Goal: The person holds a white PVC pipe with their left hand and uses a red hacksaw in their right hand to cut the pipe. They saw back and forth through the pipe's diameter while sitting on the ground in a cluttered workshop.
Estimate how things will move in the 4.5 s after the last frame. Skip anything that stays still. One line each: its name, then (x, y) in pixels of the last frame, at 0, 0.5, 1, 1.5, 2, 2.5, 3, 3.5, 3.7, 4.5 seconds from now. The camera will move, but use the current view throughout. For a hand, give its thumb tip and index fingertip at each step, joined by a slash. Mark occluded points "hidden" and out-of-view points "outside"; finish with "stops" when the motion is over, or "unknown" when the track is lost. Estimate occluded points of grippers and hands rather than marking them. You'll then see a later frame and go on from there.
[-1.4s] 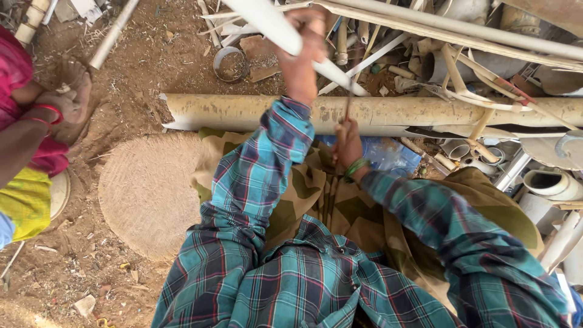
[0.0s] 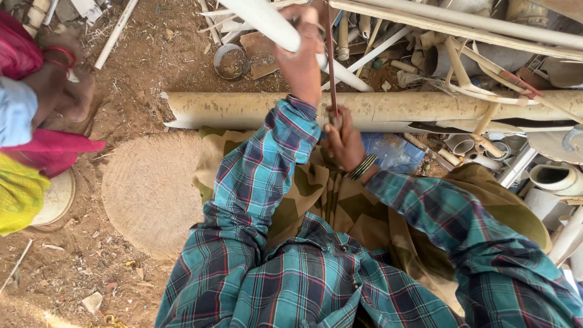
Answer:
long white PVC pipe: (282, 33) (288, 34) (275, 38) (282, 33) (287, 33) (276, 32) (281, 33) (289, 25) (294, 27) (276, 27)
red hacksaw blade tool: (332, 73) (344, 79) (356, 102) (344, 93) (335, 89) (353, 105) (338, 87) (332, 83) (351, 95) hidden
left hand: (310, 23)/(301, 14) (324, 29)/(307, 9) (297, 28)/(263, 21) (311, 28)/(294, 12) (312, 31)/(293, 15) (302, 32)/(284, 20) (311, 35)/(294, 19) (317, 32)/(293, 10) (322, 29)/(301, 5) (309, 26)/(296, 11)
right hand: (332, 124)/(333, 112) (336, 121)/(337, 114) (340, 128)/(340, 128) (336, 126)/(336, 122) (332, 128)/(334, 120) (333, 130)/(336, 125) (336, 127)/(335, 121) (329, 125)/(328, 115) (335, 124)/(336, 122) (333, 122)/(338, 106)

